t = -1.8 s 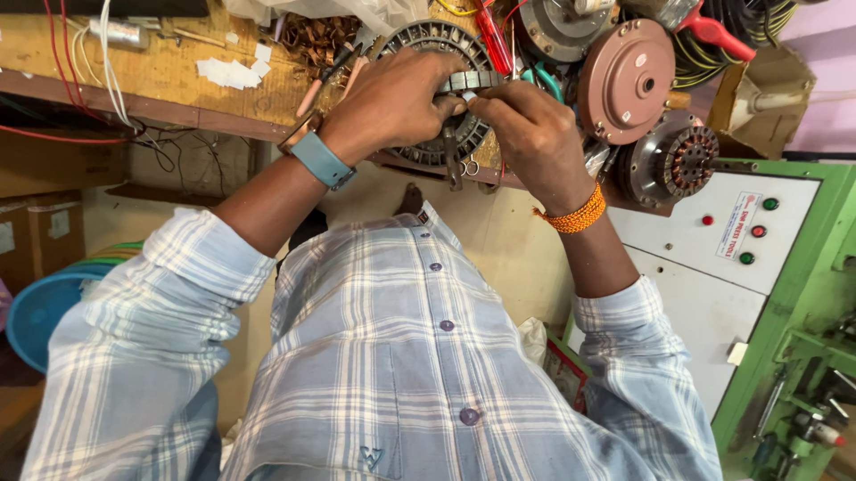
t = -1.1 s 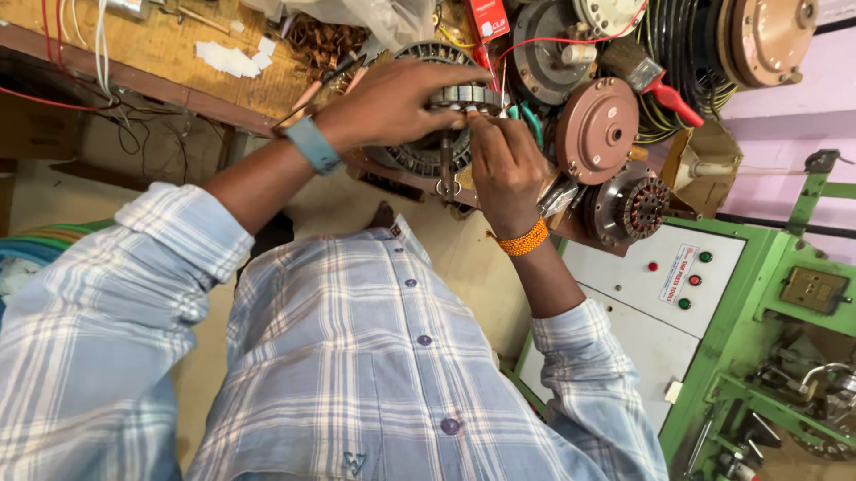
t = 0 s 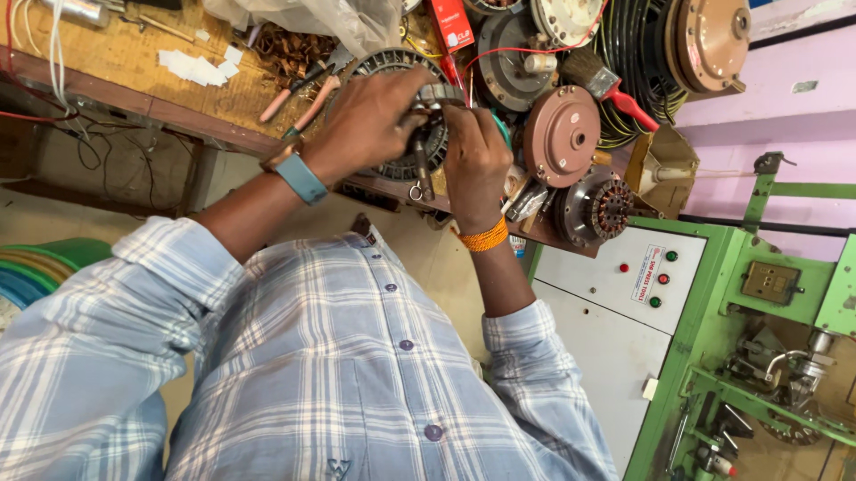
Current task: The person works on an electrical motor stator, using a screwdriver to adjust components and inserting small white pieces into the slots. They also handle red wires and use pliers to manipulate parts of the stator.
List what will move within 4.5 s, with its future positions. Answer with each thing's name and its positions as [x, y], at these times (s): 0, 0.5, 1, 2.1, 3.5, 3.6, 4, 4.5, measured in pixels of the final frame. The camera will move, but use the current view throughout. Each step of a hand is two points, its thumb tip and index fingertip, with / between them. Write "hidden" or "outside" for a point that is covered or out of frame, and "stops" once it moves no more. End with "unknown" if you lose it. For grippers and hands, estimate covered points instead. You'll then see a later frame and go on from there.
copper-wound motor stator with shaft: [428, 98] [410, 143] [411, 148] [408, 153] [402, 140] [408, 142] [406, 140] [394, 139]
green-handled screwdriver: hidden hidden hidden hidden [410, 175] [389, 205] hidden hidden
left hand: [421, 121]/[426, 87] [408, 174]/[418, 121] [415, 170]/[398, 131] [407, 184]/[398, 140] [384, 170]/[398, 129] [392, 173]/[394, 127] [396, 159]/[385, 129] [368, 158]/[367, 122]
right hand: [453, 124]/[452, 113] [420, 167]/[435, 126] [425, 172]/[425, 138] [435, 179]/[440, 153] [445, 158]/[443, 145] [426, 165]/[428, 152] [410, 164]/[415, 155] [436, 207]/[433, 202]

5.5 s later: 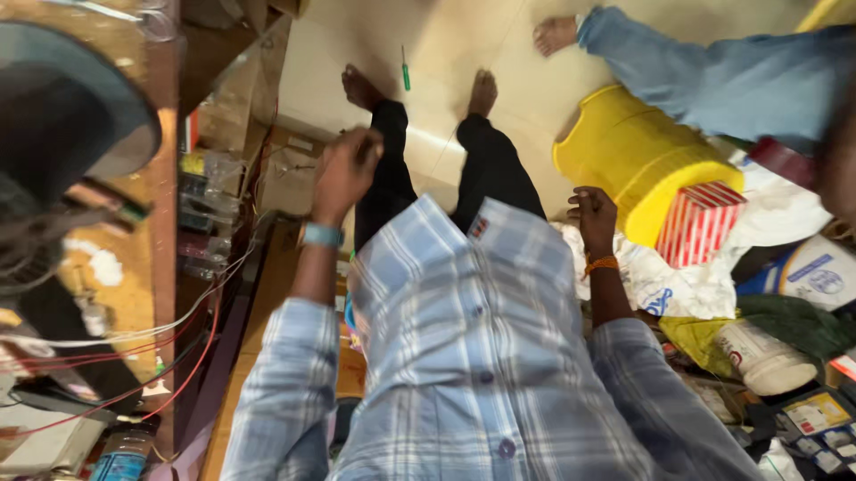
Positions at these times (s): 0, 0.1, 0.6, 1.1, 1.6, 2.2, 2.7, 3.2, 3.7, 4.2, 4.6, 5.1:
green-handled screwdriver: [405, 72] [405, 72] [404, 69] [472, 108] [402, 161] outside outside outside outside outside outside outside
left hand: [383, 142]/[379, 133] [394, 104]/[391, 98] [416, 52]/[406, 46] [477, 97]/[480, 73] [424, 188]/[398, 164] [138, 210]/[41, 229] [93, 148]/[20, 168] [83, 134]/[30, 165] [106, 124]/[1, 145] [67, 173]/outside [58, 156]/outside [57, 135]/outside
right hand: [577, 175]/[569, 174] [566, 163]/[560, 163] [581, 191]/[580, 191] [556, 127]/[554, 122] [447, 192]/[426, 163] [149, 29]/outside outside outside outside outside outside outside

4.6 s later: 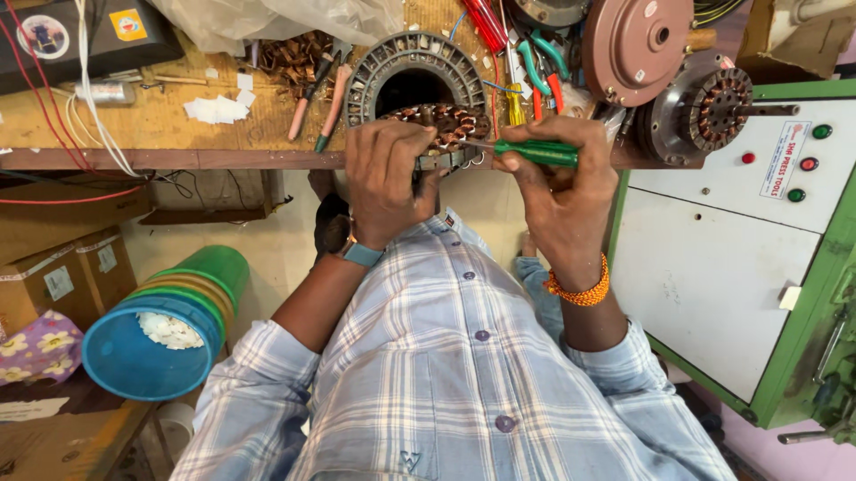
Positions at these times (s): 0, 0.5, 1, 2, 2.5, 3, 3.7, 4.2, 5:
copper-wound motor stator with shaft: [436, 132] [433, 128] [438, 131] [432, 133] [434, 123] [420, 128] [427, 105] [393, 90] [420, 114]
green-handled screwdriver: [530, 151] [501, 136] [541, 159] [569, 144] [592, 174] [579, 169] [553, 150] [550, 153] [506, 156]
left hand: [444, 160]/[429, 128] [445, 152]/[428, 123] [441, 169]/[442, 128] [449, 160]/[448, 118] [426, 164]/[437, 123] [405, 143]/[395, 105] [410, 124]/[417, 83] [386, 114]/[298, 14] [428, 135]/[415, 75]
right hand: [505, 153]/[537, 130] [479, 141]/[497, 127] [516, 157]/[554, 139] [537, 146]/[576, 122] [597, 167]/[615, 163] [581, 162]/[596, 156] [552, 149]/[561, 137] [554, 145]/[561, 135] [477, 155]/[504, 145]

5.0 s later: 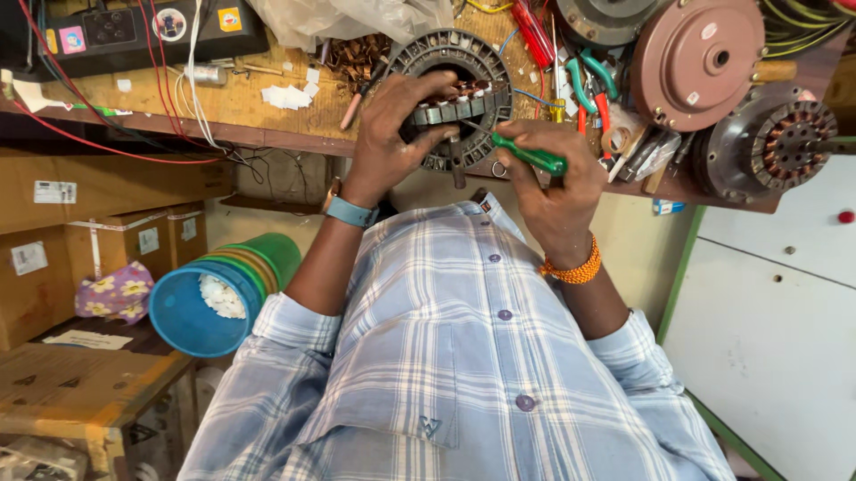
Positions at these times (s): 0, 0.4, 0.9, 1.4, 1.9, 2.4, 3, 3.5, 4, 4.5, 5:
copper-wound motor stator with shaft: [448, 106] [457, 107] [459, 108] [465, 108] [461, 118] [455, 119] [464, 115] [457, 117] [466, 119] stops
green-handled screwdriver: [526, 152] [503, 161] [553, 132] [524, 152] [557, 167] [561, 153] [554, 137] [541, 139] [510, 186] [598, 172] [545, 163]
left hand: [461, 134]/[451, 73] [471, 122]/[466, 89] [466, 140]/[456, 91] [465, 127]/[467, 96] [466, 147]/[464, 103] [447, 135]/[441, 116] [475, 137]/[472, 89] [467, 140]/[462, 100] [462, 148]/[468, 107] [470, 160]/[467, 94] [465, 155]/[462, 79]
right hand: [498, 150]/[522, 140] [481, 145]/[491, 132] [531, 136]/[553, 122] [491, 147]/[496, 139] [534, 165]/[554, 151] [550, 156]/[570, 145] [534, 144]/[553, 126] [524, 143]/[538, 126] [489, 183]/[489, 175] [576, 168]/[605, 161] [526, 165]/[545, 150]

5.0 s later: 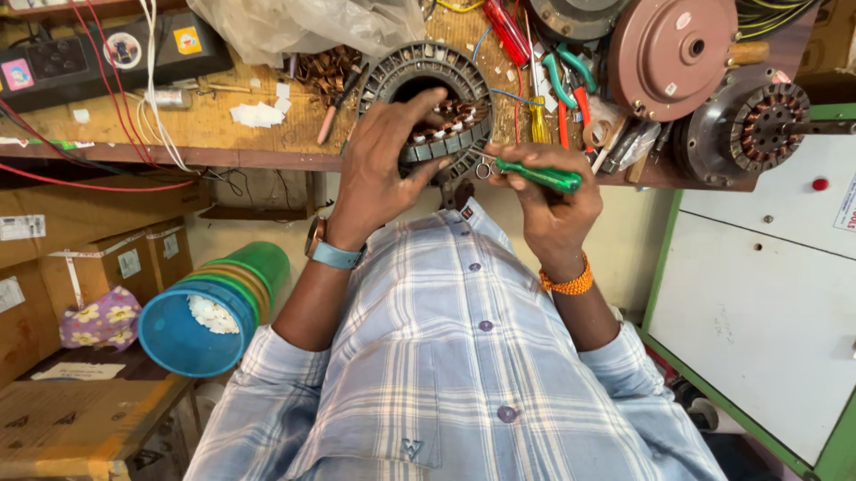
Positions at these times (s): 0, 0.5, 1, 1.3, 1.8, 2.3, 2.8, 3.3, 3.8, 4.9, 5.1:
green-handled screwdriver: [530, 171] [519, 184] [576, 189] [540, 140] [522, 150] [525, 127] [582, 162] [514, 144] [519, 151] [379, 208] [444, 243]
left hand: [447, 165]/[439, 92] [447, 155]/[449, 117] [453, 173]/[438, 107] [453, 170]/[447, 112] [450, 173]/[459, 130] [450, 171]/[458, 133] [448, 165]/[462, 111] [443, 148]/[445, 104] [441, 149]/[447, 115] [435, 150]/[428, 105] [426, 131]/[427, 96]
right hand: [510, 173]/[528, 158] [491, 173]/[502, 160] [533, 180]/[542, 168] [517, 142]/[526, 120] [495, 152]/[497, 129] [488, 135]/[497, 109] [566, 162]/[597, 127] [492, 146]/[527, 111] [493, 162]/[505, 147] [435, 191]/[420, 175] [426, 215]/[428, 204]

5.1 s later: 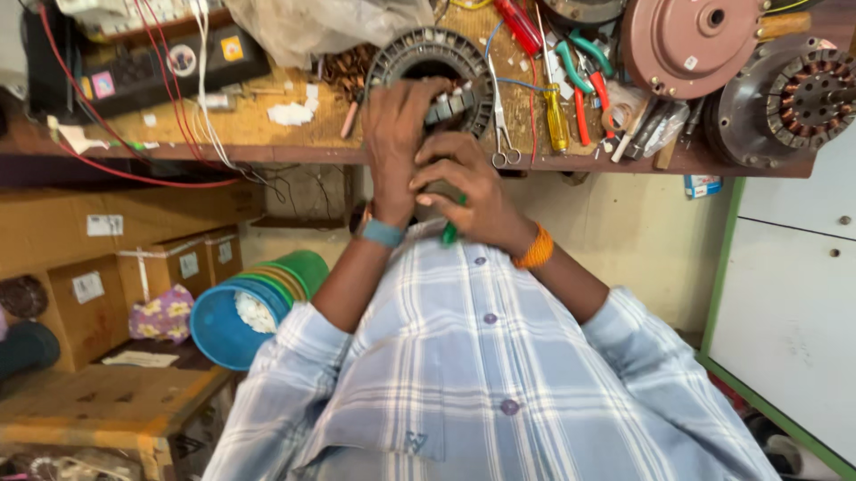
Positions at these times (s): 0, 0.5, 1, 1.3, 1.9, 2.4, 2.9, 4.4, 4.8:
copper-wound motor stator with shaft: [443, 104] [445, 104] [441, 105] [435, 104] [420, 119] [398, 98] hidden hidden hidden
green-handled screwdriver: [453, 223] [424, 407] stops
left hand: [437, 118]/[436, 82] [444, 125]/[438, 80] [443, 128]/[436, 86] [436, 123]/[428, 94] [381, 100]/[385, 79] [345, 194]/[351, 183] [360, 286]/[379, 271] [410, 444]/[418, 440] [396, 327]/[401, 316]
right hand: [433, 193]/[434, 181] [573, 134]/[575, 128] [578, 155]/[580, 149] [570, 161]/[569, 155] [411, 146]/[407, 103] [413, 158]/[438, 130] [444, 413]/[432, 406] outside [431, 413]/[432, 406]

